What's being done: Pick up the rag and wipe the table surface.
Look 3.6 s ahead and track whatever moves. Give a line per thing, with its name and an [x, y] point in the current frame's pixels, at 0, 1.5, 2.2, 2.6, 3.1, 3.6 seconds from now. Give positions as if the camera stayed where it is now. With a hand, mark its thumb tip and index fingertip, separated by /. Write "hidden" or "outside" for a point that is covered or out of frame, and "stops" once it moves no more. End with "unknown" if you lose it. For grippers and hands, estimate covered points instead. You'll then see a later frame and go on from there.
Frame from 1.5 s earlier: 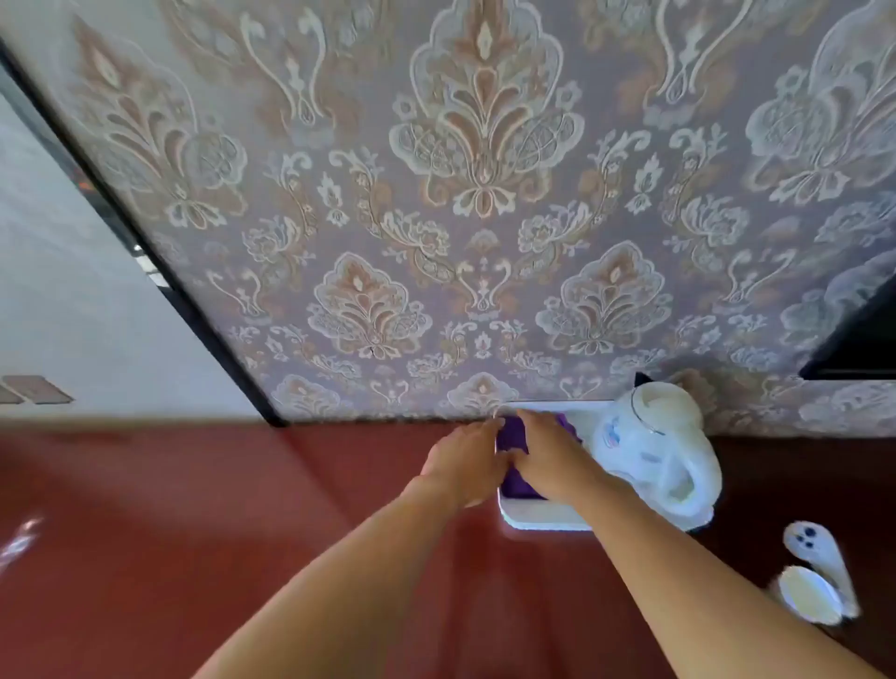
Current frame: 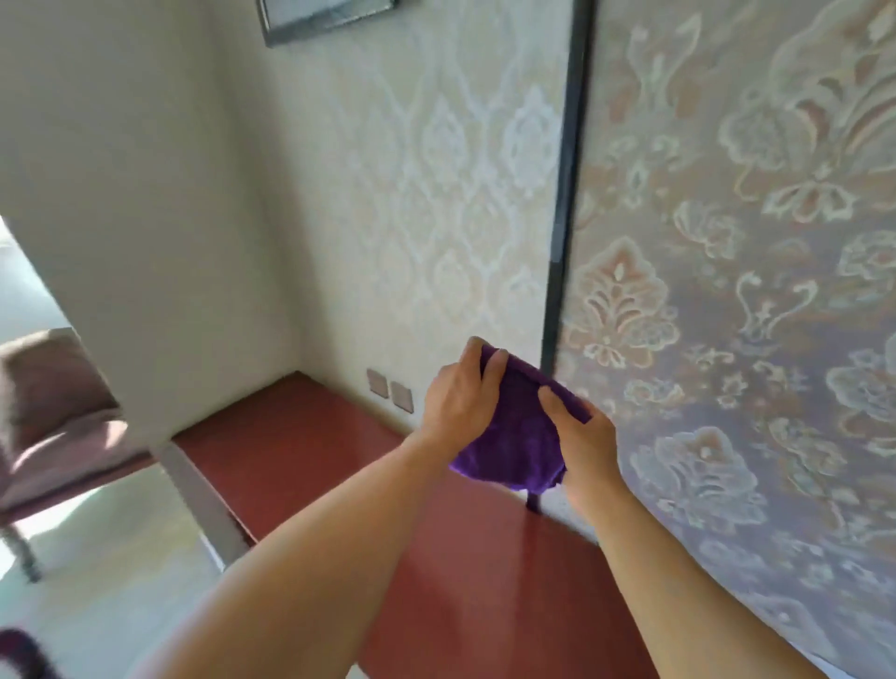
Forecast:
purple rag: [518, 427] [336, 428] [309, 397] [300, 390] [345, 411] [414, 455]
left hand: [501, 350]/[491, 364] [278, 422]/[276, 414] [267, 414]/[269, 404] [267, 415]/[270, 408] [292, 432]/[296, 420] [328, 460]/[337, 447]
right hand: [536, 393]/[542, 397] [326, 440]/[330, 430] [281, 395]/[299, 381] [270, 399]/[281, 382] [318, 422]/[329, 404] [385, 464]/[399, 444]

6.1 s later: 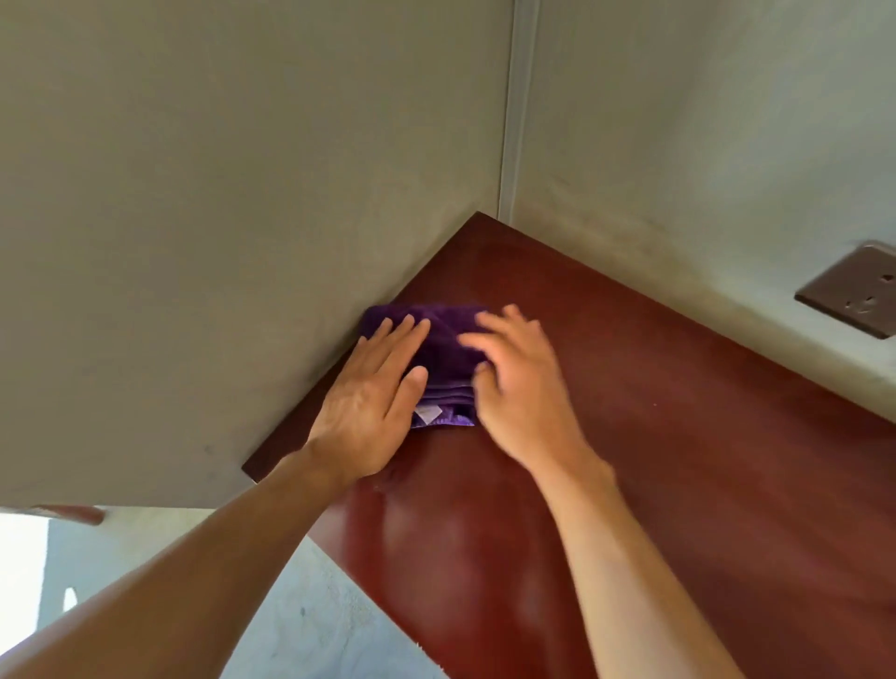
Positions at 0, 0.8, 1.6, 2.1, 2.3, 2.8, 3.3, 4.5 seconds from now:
purple rag: hidden [399, 463] [670, 613] outside outside outside outside [518, 405]

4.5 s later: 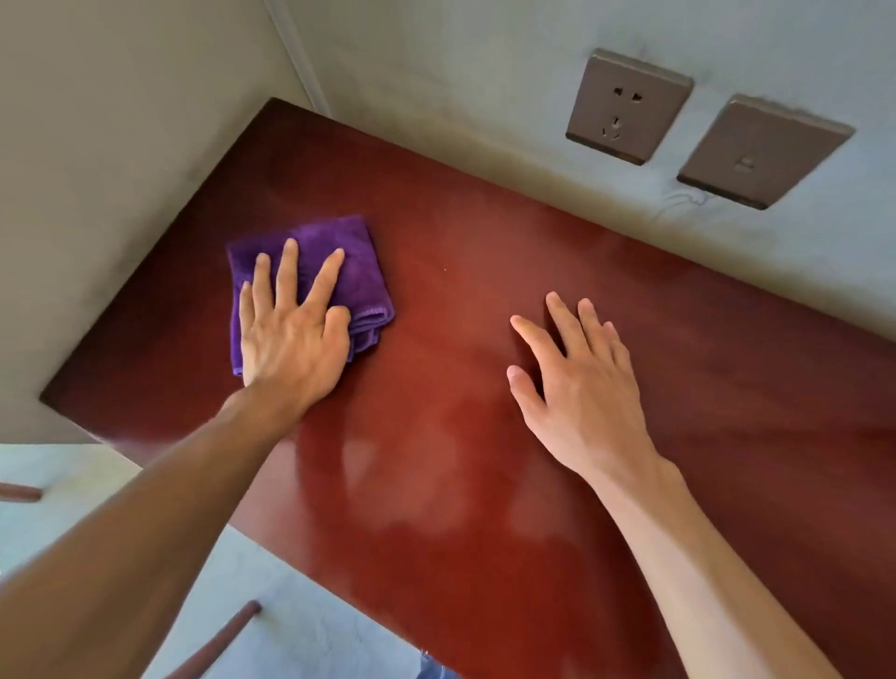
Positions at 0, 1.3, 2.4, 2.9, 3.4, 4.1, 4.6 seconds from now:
purple rag: [308, 291] [881, 438] [273, 277] [230, 393] [444, 509] [779, 600] [515, 411]
left hand: [334, 308]/[327, 251] [492, 381]/[483, 332] [117, 400]/[110, 363] [137, 438]/[124, 390] [332, 498]/[322, 443] [374, 487]/[352, 436] [351, 471]/[345, 427]
right hand: [519, 368]/[523, 317] [827, 399]/[881, 355] [189, 268]/[226, 214] [156, 421]/[157, 358] [384, 548]/[372, 467] [710, 547]/[760, 496] [451, 366]/[509, 330]

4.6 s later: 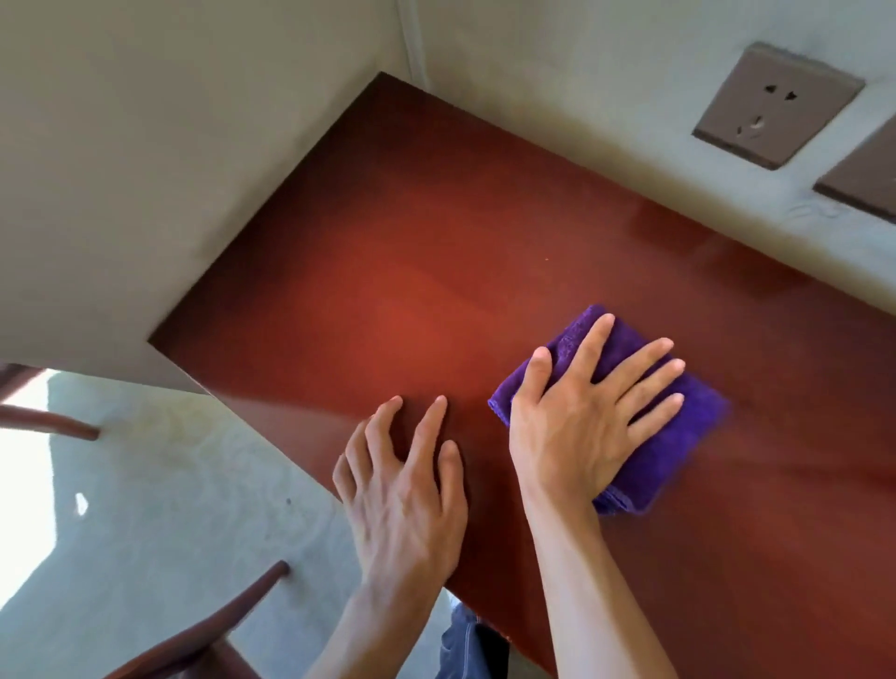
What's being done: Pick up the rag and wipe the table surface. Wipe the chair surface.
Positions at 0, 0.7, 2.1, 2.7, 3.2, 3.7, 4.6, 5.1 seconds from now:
purple rag: [610, 409] [332, 285] [769, 635] [462, 481] [265, 383] outside outside outside
left hand: [440, 446]/[435, 404] [240, 351]/[231, 309] [409, 402]/[392, 351] unknown
right hand: [547, 356]/[611, 326] [256, 285]/[276, 228] [693, 602]/[751, 563] unknown

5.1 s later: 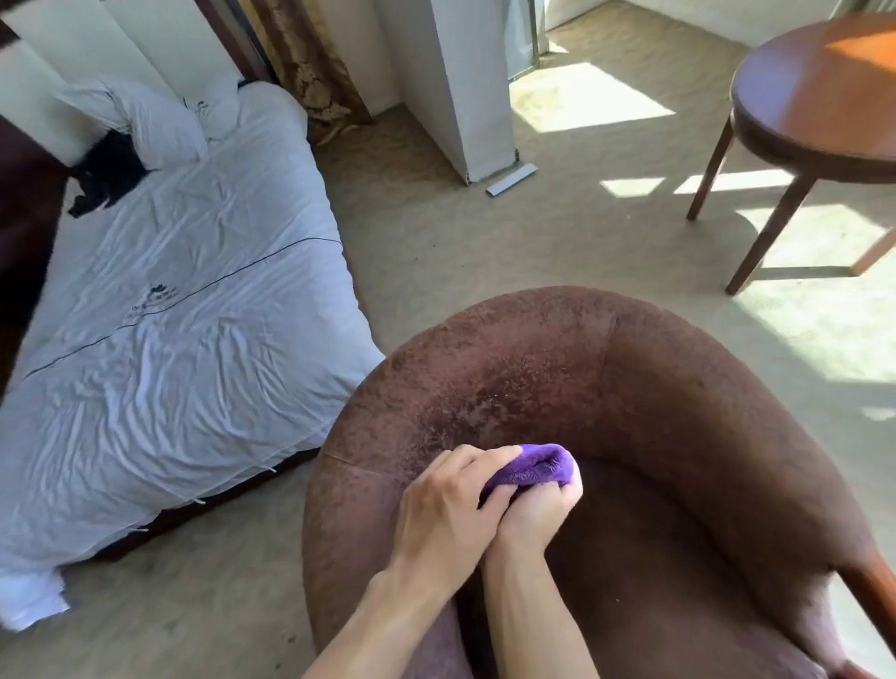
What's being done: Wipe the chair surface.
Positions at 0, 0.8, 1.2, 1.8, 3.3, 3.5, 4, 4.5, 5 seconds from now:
purple rag: [529, 469] [499, 390] [445, 449] [507, 480] [518, 447] [500, 465] [469, 519] [500, 455] [449, 535]
left hand: [510, 482]/[518, 444] [448, 367]/[468, 333] [440, 380]/[471, 339] [448, 376]/[471, 340] [425, 485]/[444, 454] [425, 490]/[439, 456] [428, 494]/[444, 459] [387, 533]/[406, 499] [390, 549]/[397, 516]

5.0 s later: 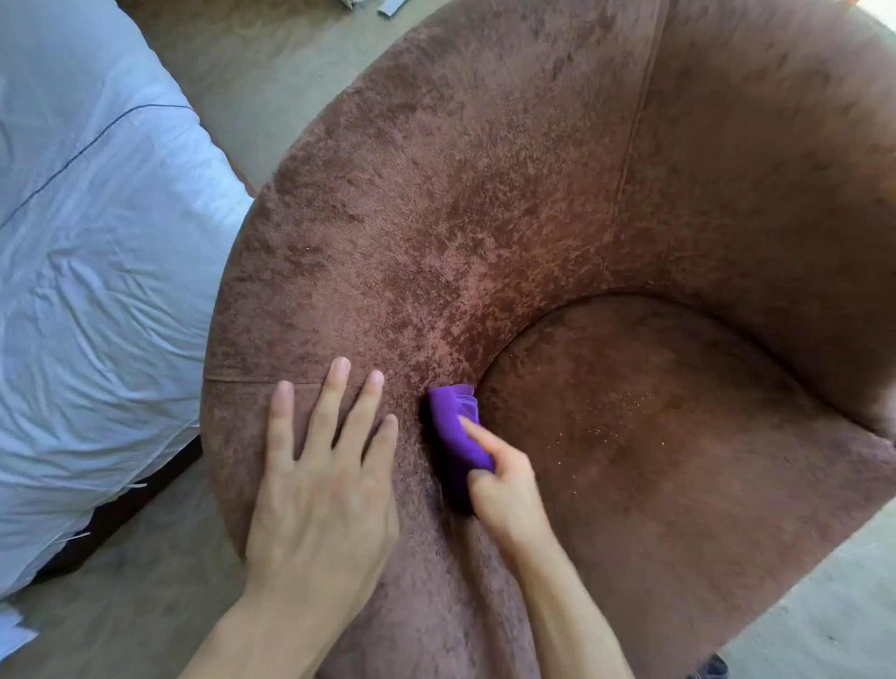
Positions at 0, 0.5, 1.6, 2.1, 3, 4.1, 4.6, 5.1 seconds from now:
purple rag: [456, 437] [457, 418] [506, 320] [486, 418] [544, 374] [547, 369] [532, 473] [566, 506]
left hand: [378, 487]/[376, 437] [436, 593]/[411, 570] [444, 366]/[458, 311] [446, 375]/[453, 325] [490, 463]/[485, 418] [469, 480]/[467, 436] [472, 472]/[466, 434] [477, 472]/[470, 435]
right hand: [482, 484]/[448, 413] [461, 483]/[434, 419] [467, 363]/[494, 307] [497, 458]/[483, 391] [510, 443]/[494, 394] [497, 419]/[492, 367] [530, 547]/[501, 524] [577, 549]/[640, 489]

